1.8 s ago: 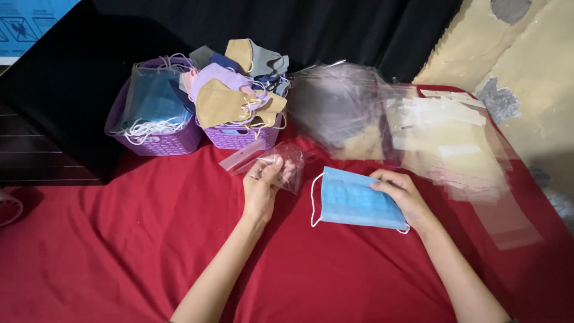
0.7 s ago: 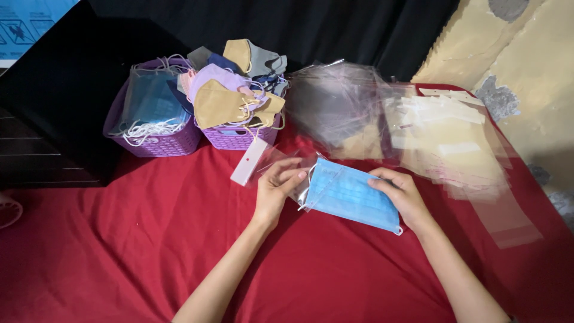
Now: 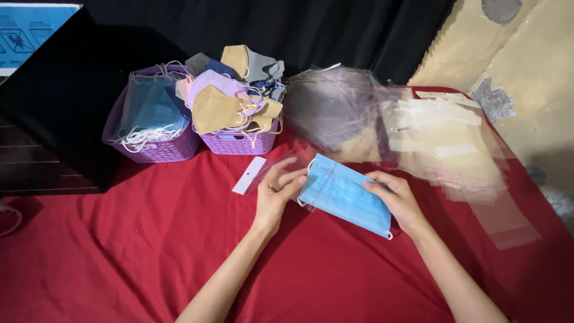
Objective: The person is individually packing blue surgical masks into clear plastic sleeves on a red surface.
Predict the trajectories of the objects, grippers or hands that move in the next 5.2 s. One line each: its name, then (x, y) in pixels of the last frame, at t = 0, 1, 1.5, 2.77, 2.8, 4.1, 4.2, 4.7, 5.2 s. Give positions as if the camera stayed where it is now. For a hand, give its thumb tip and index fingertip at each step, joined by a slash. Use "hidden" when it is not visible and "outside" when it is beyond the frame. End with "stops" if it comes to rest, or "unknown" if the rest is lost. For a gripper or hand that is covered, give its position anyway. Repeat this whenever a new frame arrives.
blue surgical mask: (346, 195) (328, 189) (322, 189) (313, 180) (313, 180) (310, 173) (309, 173) (313, 178) (311, 173)
clear plastic sleeve with white header: (287, 182) (309, 184) (308, 184) (308, 176) stops
left hand: (304, 178)/(295, 156) (313, 184)/(301, 164) (315, 183)/(313, 179) (305, 185)/(310, 189) (305, 187)/(309, 192) (314, 187)/(309, 181) (320, 191)/(313, 183) (317, 185)/(318, 181) (325, 191)/(319, 178)
right hand: (363, 185)/(359, 182) (356, 188)/(353, 184) (353, 189)/(349, 185) (351, 194)/(348, 192) (351, 194)/(348, 192) (340, 201)/(340, 206) (341, 200)/(341, 206) (340, 196)/(339, 201) (339, 199)/(337, 198)

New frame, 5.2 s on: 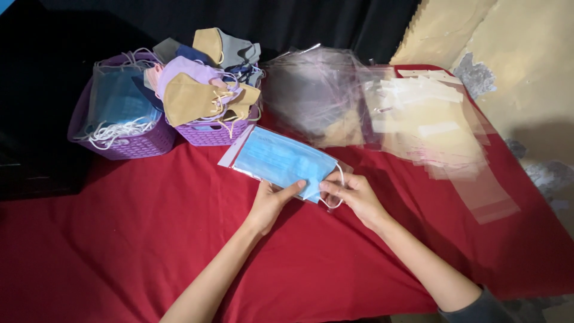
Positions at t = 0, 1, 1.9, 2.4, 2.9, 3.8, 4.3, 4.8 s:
blue surgical mask: (284, 163) (470, 157) (491, 187) stops
clear plastic sleeve with white header: (283, 163) (470, 159) (492, 189) stops
blue surgical mask: (120, 96) (120, 96) (118, 98) (67, 79) (76, 92) (233, 144) (307, 197) (305, 201)
left hand: (307, 180)/(300, 166) (274, 163)/(276, 148) (111, 110)/(98, 127) (47, 96)/(42, 98) (33, 81)/(26, 87) (204, 126)/(203, 128) (288, 167)/(285, 158) (271, 164)/(273, 152)
right hand: (322, 186)/(320, 185) (496, 168)/(502, 161) (348, 189)/(344, 167) (371, 161)/(384, 144) (391, 129)/(415, 122) (437, 149)/(458, 137) (399, 130)/(409, 114) (411, 116)/(410, 116)

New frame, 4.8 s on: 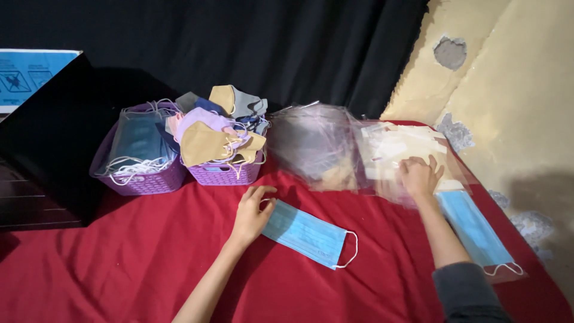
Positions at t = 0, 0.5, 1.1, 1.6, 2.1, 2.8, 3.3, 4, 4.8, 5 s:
blue surgical mask: (303, 233) (303, 233) (303, 233) (303, 233) (303, 233) (320, 212) (361, 226) (356, 258) (348, 239) (350, 234)
clear plastic sleeve with white header: (408, 175) (337, 172) (294, 201) (270, 192) (269, 188) (267, 190) (269, 192) (283, 198) (297, 210) (299, 210)
left hand: (275, 201)/(277, 190) (309, 231)/(303, 192) (297, 212)/(299, 189) (271, 189)/(267, 175) (262, 184)/(264, 182) (255, 182)/(257, 181) (260, 184)/(262, 182) (275, 191)/(277, 188) (297, 207)/(297, 196) (298, 208)/(297, 194)
right hand: (402, 163)/(402, 162) (332, 179)/(325, 169) (292, 184)/(288, 172) (296, 194)/(294, 193) (312, 215)/(313, 205) (339, 212)/(334, 207) (363, 209)/(359, 200) (344, 240)/(339, 237) (345, 223)/(338, 218) (349, 218)/(344, 213)

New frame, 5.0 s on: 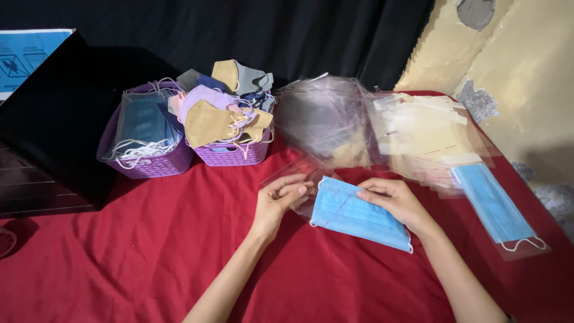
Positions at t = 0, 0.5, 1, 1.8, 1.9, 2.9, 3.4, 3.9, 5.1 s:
blue surgical mask: (361, 214) (364, 212) (357, 209) (332, 192) (330, 191) (318, 190) (311, 187) (305, 184) (309, 189)
left hand: (306, 188)/(305, 174) (301, 188)/(298, 167) (311, 196)/(302, 167) (308, 193)/(293, 160) (309, 194)/(294, 162) (311, 195)/(302, 187) (289, 181)/(294, 182) (296, 183)/(305, 189) (310, 191)/(305, 182)
right hand: (360, 196)/(354, 191) (363, 195)/(357, 192) (360, 192)/(355, 187) (359, 201)/(359, 200) (355, 200)/(356, 198) (347, 209)/(344, 202) (345, 205)/(344, 206) stops

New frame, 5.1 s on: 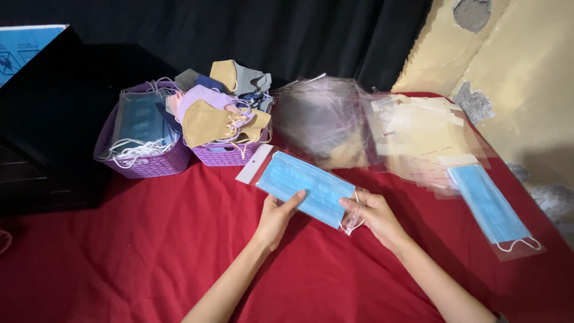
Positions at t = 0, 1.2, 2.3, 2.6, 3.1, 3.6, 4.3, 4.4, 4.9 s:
blue surgical mask: (306, 188) (306, 189) (488, 209) stops
clear plastic sleeve with white header: (300, 188) (299, 186) (486, 206) stops
blue surgical mask: (142, 118) (142, 118) (142, 118) (138, 122) (134, 119) (222, 151) (278, 210) stops
left hand: (307, 190)/(303, 182) (308, 195)/(306, 188) (127, 133)/(135, 123) (120, 141)/(115, 148) (109, 136)/(108, 133) (197, 170)/(188, 151) (248, 200)/(248, 191) (248, 200)/(248, 191) (305, 193)/(314, 195)
right hand: (343, 204)/(342, 203) (362, 180)/(348, 177) (519, 223)/(526, 210) (503, 206)/(508, 190) (450, 199)/(451, 184) (444, 199)/(445, 185) (424, 146)/(438, 135) (420, 149)/(429, 139) (389, 155)/(386, 148)

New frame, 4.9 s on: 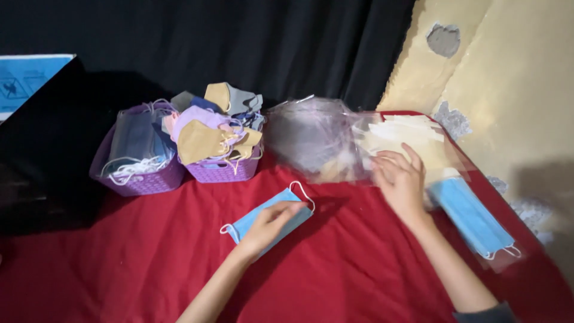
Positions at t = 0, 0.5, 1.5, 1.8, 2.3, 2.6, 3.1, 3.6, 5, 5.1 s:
blue surgical mask: (271, 220) (271, 220) (271, 220) (271, 220) (269, 207) (275, 203) (325, 216) (350, 250) (337, 236) (337, 236)
clear plastic sleeve with white header: (384, 161) (279, 185) (264, 202) (232, 185) (243, 186) (243, 188) (244, 193) (253, 202) (282, 208) (281, 208)
left hand: (297, 204)/(307, 206) (301, 210)/(304, 198) (270, 187)/(270, 187) (238, 176)/(236, 169) (248, 178)/(246, 178) (249, 179)/(248, 178) (243, 184)/(242, 186) (249, 190)/(252, 191) (289, 209)/(296, 202) (288, 209)/(294, 202)
right hand: (377, 167)/(374, 161) (304, 233)/(302, 221) (322, 215)/(318, 206) (308, 237)/(302, 231) (285, 245)/(278, 221) (296, 226)/(292, 209) (347, 214)/(348, 205) (347, 237)/(337, 229) (343, 223)/(336, 208) (343, 222)/(337, 206)

